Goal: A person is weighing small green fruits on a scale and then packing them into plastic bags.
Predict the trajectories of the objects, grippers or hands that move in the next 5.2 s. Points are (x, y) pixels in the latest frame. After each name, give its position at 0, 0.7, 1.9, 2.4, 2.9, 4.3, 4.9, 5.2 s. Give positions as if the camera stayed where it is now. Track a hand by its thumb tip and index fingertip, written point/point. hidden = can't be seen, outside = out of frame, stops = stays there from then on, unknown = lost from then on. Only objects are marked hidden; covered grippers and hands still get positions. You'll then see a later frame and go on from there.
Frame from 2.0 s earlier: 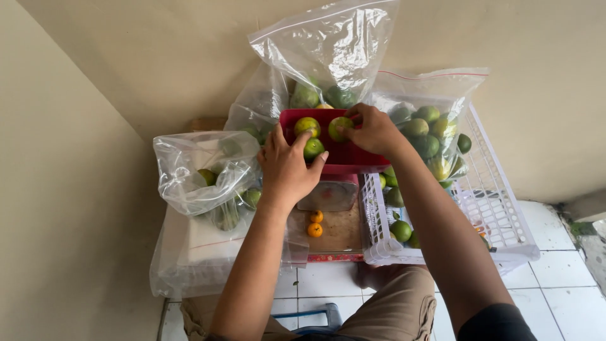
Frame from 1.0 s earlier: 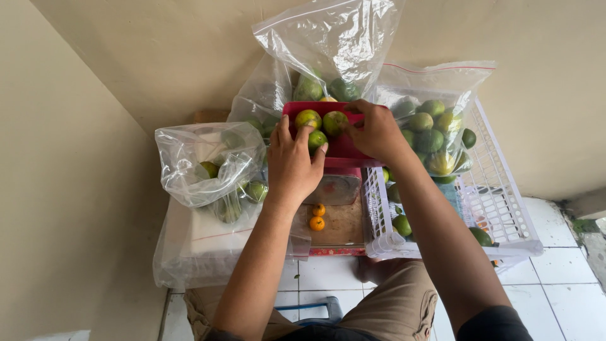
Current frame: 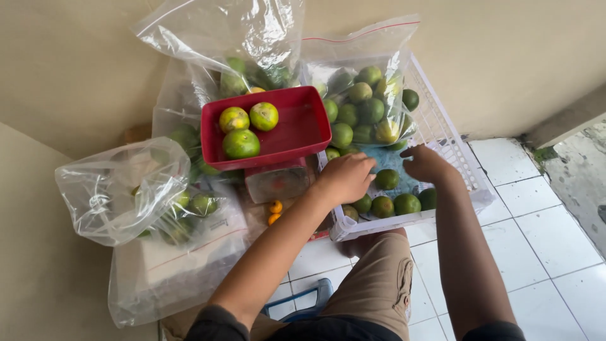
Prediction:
green citrus fruit: (398, 143) (393, 156) (398, 151) (393, 146) (390, 148) (395, 148) (396, 154) (397, 156)
dull brownish-green citrus fruit: hidden hidden (373, 146) (367, 130) (366, 138) (372, 142) hidden hidden
left hand: (372, 176)/(374, 168) (348, 182)/(363, 163) (366, 122)/(368, 126) (360, 127)/(369, 113) (371, 131)/(375, 124) (373, 136)/(385, 124) (371, 163)/(366, 161) (353, 177)/(350, 179)
right hand: (403, 161)/(402, 153) (391, 172)/(401, 153) (400, 154)/(395, 134) (410, 131)/(389, 130) (398, 139)/(381, 150) (410, 130)/(386, 148) (396, 141)/(386, 144) (403, 135)/(389, 147)

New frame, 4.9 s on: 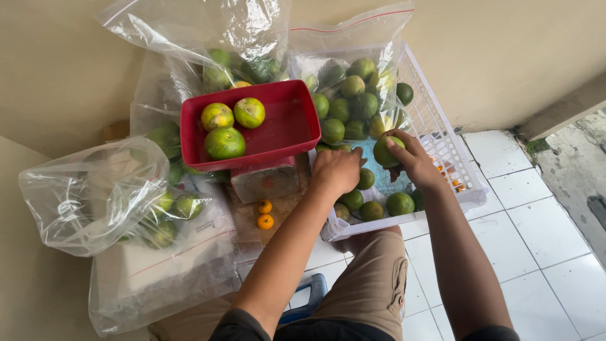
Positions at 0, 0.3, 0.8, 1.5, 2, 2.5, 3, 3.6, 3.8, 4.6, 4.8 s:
green citrus fruit: (388, 151) (390, 153) (385, 145) (377, 144) (374, 124) (268, 130) (257, 136) stops
left hand: (362, 160)/(358, 158) (345, 175)/(342, 176) (372, 171)/(357, 142) (374, 156)/(370, 134) (340, 187)/(341, 176) (249, 170)/(231, 152) (242, 170)/(227, 149) (248, 175)/(231, 152) (254, 175)/(238, 154) (351, 201)/(354, 192) (366, 197)/(357, 191)
right hand: (389, 137)/(379, 141) (396, 131)/(381, 143) (382, 143)/(384, 129) (376, 154)/(377, 127) (376, 128)/(379, 107) (259, 138)/(266, 115) (257, 141)/(256, 120) (262, 138)/(259, 123) (267, 140)/(263, 129) (370, 166)/(371, 153) (378, 200)/(382, 183)

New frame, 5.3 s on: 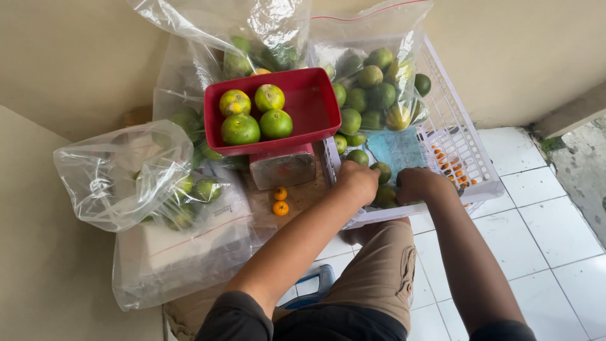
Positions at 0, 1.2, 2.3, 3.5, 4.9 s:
large green citrus fruit: hidden (409, 148) (407, 135) (406, 144) (395, 142)
green citrus fruit: hidden (383, 149) (376, 132) (376, 138) hidden
left hand: (366, 189)/(374, 180) (385, 128)/(383, 140) (388, 140)/(373, 113) (377, 135)/(380, 123) (393, 160)/(385, 127)
right hand: (396, 205)/(399, 191) (424, 126)/(399, 138) (395, 146)/(411, 116) (424, 131)/(401, 128) (401, 138)/(399, 121)

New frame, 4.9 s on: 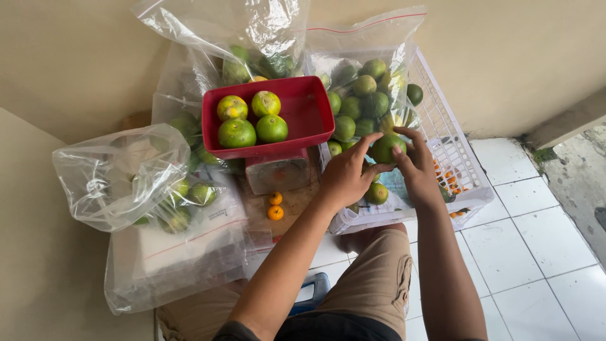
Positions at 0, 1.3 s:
large green citrus fruit: (388, 149) (293, 100)
left hand: (388, 167)/(379, 135) (293, 156)/(278, 145)
right hand: (395, 146)/(393, 129) (294, 113)/(297, 88)

